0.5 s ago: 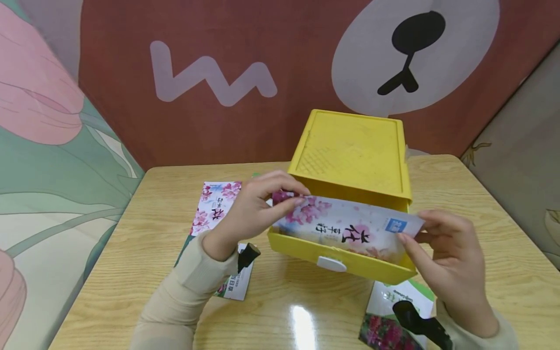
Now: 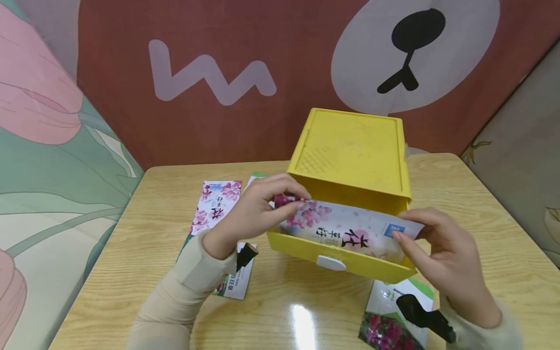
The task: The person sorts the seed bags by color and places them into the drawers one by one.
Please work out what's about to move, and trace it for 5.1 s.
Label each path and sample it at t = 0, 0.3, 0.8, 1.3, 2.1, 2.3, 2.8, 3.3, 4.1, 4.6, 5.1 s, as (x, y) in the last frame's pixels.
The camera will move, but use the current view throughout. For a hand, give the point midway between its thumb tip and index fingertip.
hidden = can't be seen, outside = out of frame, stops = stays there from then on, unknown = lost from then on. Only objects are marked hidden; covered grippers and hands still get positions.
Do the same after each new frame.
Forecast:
left hand: (309, 204) (310, 203) (313, 196) (316, 195) (320, 198) (319, 199) (322, 207) (326, 214) (325, 209) (300, 202) (280, 200)
right hand: (402, 229) (400, 225) (388, 215) (377, 213) (371, 219) (367, 222) (360, 230) (360, 228) (378, 231) (361, 240) (326, 249)

